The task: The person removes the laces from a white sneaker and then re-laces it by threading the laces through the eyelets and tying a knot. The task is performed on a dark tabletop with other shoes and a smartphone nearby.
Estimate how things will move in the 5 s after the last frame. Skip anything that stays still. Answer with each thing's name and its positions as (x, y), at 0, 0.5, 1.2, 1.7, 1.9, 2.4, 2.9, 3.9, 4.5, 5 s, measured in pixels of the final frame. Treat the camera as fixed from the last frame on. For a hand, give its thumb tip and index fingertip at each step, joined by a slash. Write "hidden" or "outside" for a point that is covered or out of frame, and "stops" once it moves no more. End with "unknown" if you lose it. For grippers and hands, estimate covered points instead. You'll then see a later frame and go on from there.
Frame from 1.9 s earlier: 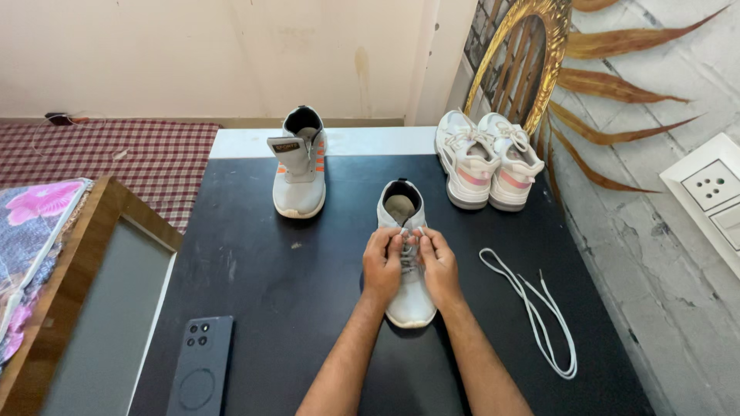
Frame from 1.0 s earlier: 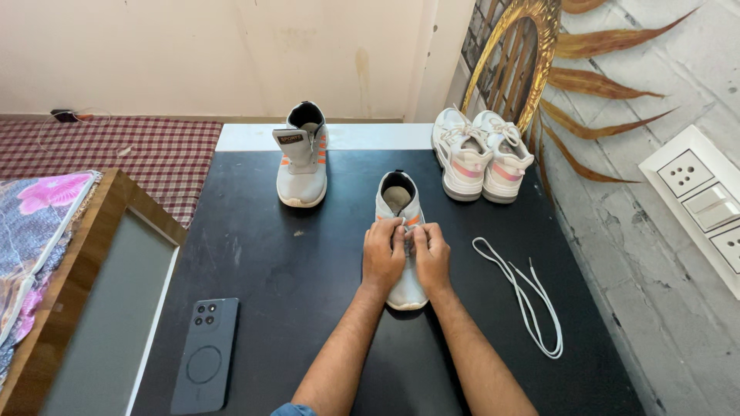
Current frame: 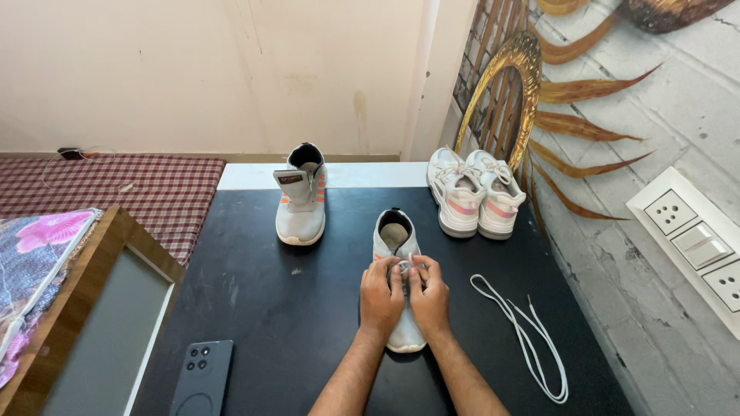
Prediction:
left hand: (396, 268)/(396, 260) (401, 267)/(399, 262) (402, 272)/(401, 256) (386, 276)/(390, 267) (384, 281)/(388, 265) (404, 282)/(401, 266) (405, 280)/(398, 269) (396, 279)/(397, 271) (373, 283)/(374, 275) (359, 274)/(346, 253)
right hand: (413, 270)/(416, 260) (409, 269)/(408, 262) (410, 272)/(410, 265) (425, 273)/(431, 268) (420, 280)/(425, 279) (409, 287)/(407, 283) (425, 287)/(422, 286) (404, 284)/(409, 276) (411, 280)/(414, 273) (423, 290)/(410, 272)

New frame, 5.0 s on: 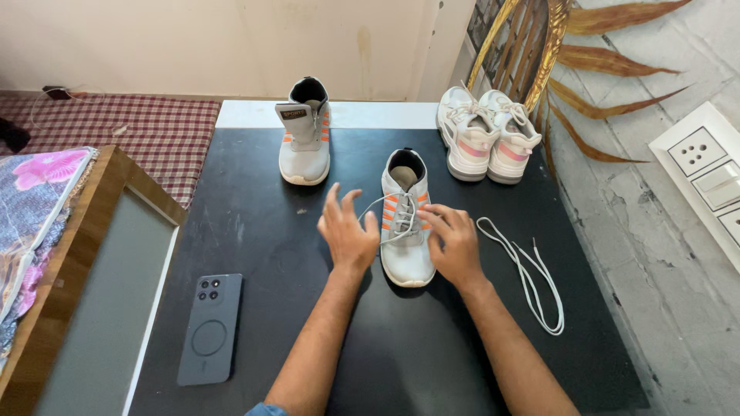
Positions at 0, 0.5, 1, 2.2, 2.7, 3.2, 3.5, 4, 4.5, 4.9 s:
laced grey sneaker with orange stripes: (407, 220) (409, 223) (410, 224) (413, 250) stops
left hand: (369, 215)/(356, 195) (377, 206)/(378, 218) (390, 207)/(378, 183) (387, 198)/(402, 202) (401, 215)/(409, 203) (409, 213)/(406, 207) (405, 211)/(403, 208) (411, 220)/(408, 204) (404, 214)/(406, 203) (403, 231)/(405, 226)
right hand: (433, 231)/(421, 213) (443, 228)/(437, 221) (457, 220)/(478, 195) (448, 201)/(435, 215) (429, 209)/(421, 205) (418, 216)/(420, 208) (413, 221)/(413, 205) (418, 216)/(415, 206) (417, 218)/(420, 208) (414, 225)/(412, 218)

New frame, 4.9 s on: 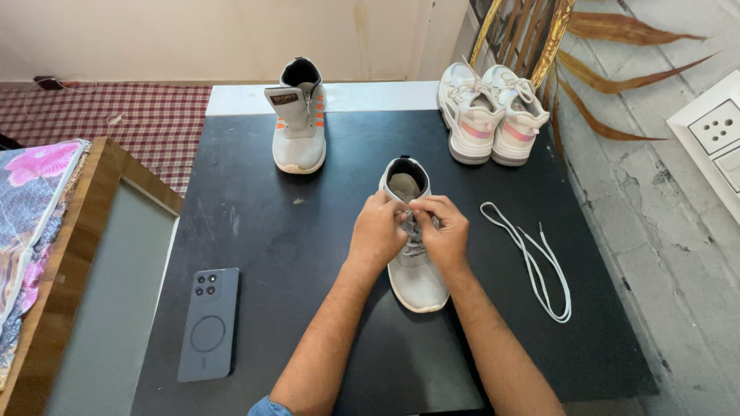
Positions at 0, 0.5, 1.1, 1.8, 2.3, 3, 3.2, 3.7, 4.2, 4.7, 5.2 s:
left hand: (403, 216)/(406, 211) (405, 216)/(415, 222) (380, 206)/(378, 207) (401, 207)/(389, 214) (409, 203)/(402, 197) (406, 202)/(402, 195) (407, 204)/(405, 198) (409, 206)/(406, 199) (405, 209)/(402, 202) (407, 216)/(406, 211) (404, 208)/(405, 210)
right hand: (415, 209)/(413, 203) (416, 214)/(422, 200) (450, 202)/(453, 196) (448, 195)/(446, 190) (422, 189)/(420, 181) (412, 201)/(406, 187) (410, 208)/(403, 190) (409, 214)/(416, 184) (412, 210)/(415, 202) stops

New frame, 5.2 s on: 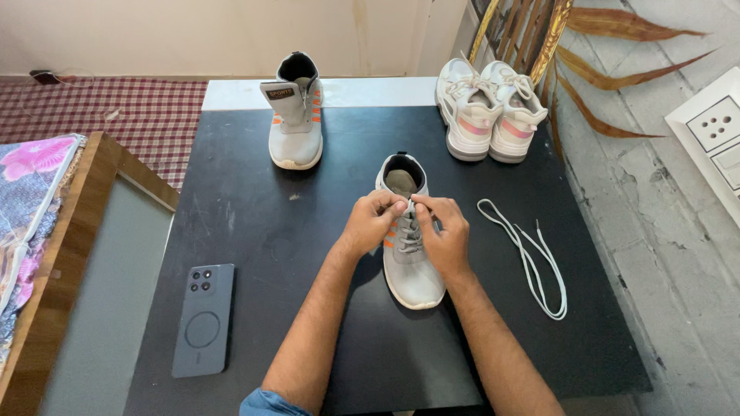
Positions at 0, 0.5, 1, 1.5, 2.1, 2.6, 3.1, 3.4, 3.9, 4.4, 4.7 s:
left hand: (405, 203)/(406, 206) (401, 208)/(403, 208) (399, 210)/(401, 206) (400, 207)/(403, 203) (373, 209)/(362, 208) (384, 215)/(385, 208) (396, 207)/(396, 199) (385, 212)/(385, 207) (384, 210)/(384, 206) stops
right hand: (417, 207)/(417, 197) (412, 210)/(415, 197) (411, 211)/(414, 199) (416, 214)/(418, 196) (433, 203)/(441, 204) (430, 207)/(428, 197) (415, 213)/(422, 207) (417, 216)/(423, 215) (424, 219)/(429, 219) (423, 233)/(438, 213) (391, 275)/(424, 234)

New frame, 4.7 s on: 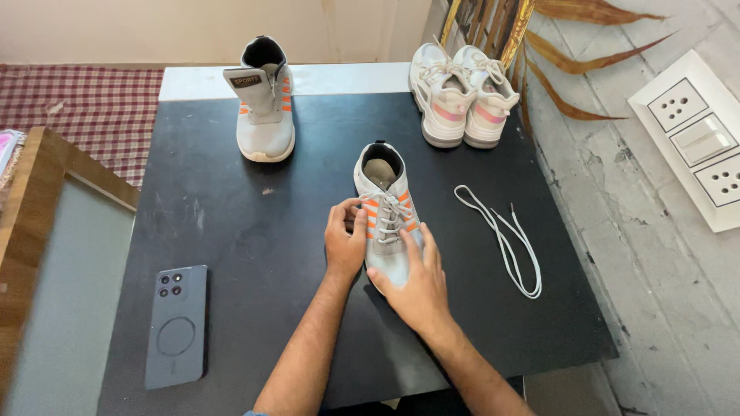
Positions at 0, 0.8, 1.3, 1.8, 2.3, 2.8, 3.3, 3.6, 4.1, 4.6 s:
laced grey sneaker with orange stripes: (388, 217) (398, 173) (399, 149) (401, 131) (398, 118) (396, 112) (398, 118) stops
loose white shoelace: (505, 239) (505, 239) (505, 239) (505, 239) (505, 239) (505, 239) (505, 239) (505, 239) (490, 236) (408, 230)
right hand: (375, 271)/(407, 229) (385, 229)/(415, 196) (388, 196)/(431, 170) (396, 173)/(424, 153) (391, 161)/(419, 142) (390, 157)/(415, 138) (416, 194)/(433, 179) (485, 209)/(496, 199) (481, 213)/(480, 208) (395, 213)/(395, 206)

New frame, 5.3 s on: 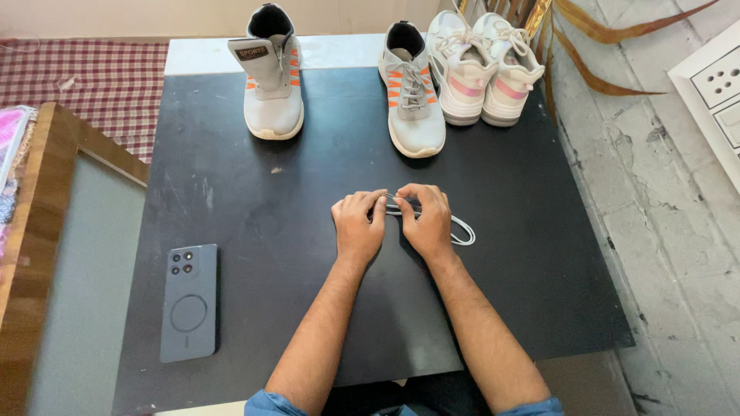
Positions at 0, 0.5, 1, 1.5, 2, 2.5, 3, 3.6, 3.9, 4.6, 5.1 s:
unlaced grey sneaker with orange stripes: (273, 75) (273, 75) (273, 75) (273, 75) (273, 75) (273, 75) (276, 88) (351, 152) (376, 183) (374, 188) (380, 178)
loose white shoelace: (407, 214) (406, 213) (406, 211) (406, 213) (394, 210) (383, 201) (383, 196) (409, 221) (431, 226) (416, 225) (416, 225)
left hand: (383, 201)/(385, 193) (384, 210)/(383, 182) (388, 212)/(388, 185) (390, 213)/(393, 190) (327, 172)/(294, 149) (309, 135)/(255, 123) (311, 143)/(286, 137) (383, 220)/(361, 209) (399, 250)/(386, 243) (358, 161)/(372, 137) (346, 162)/(353, 151)
right hand: (398, 200)/(403, 194) (401, 196)/(405, 191) (400, 197)/(404, 191) (401, 197)/(405, 192) (388, 188)/(382, 184) (370, 179)/(364, 171) (379, 171)/(381, 153) (400, 193)/(404, 176) (414, 197)/(413, 185) (381, 177)/(394, 153) (395, 156)/(408, 148)

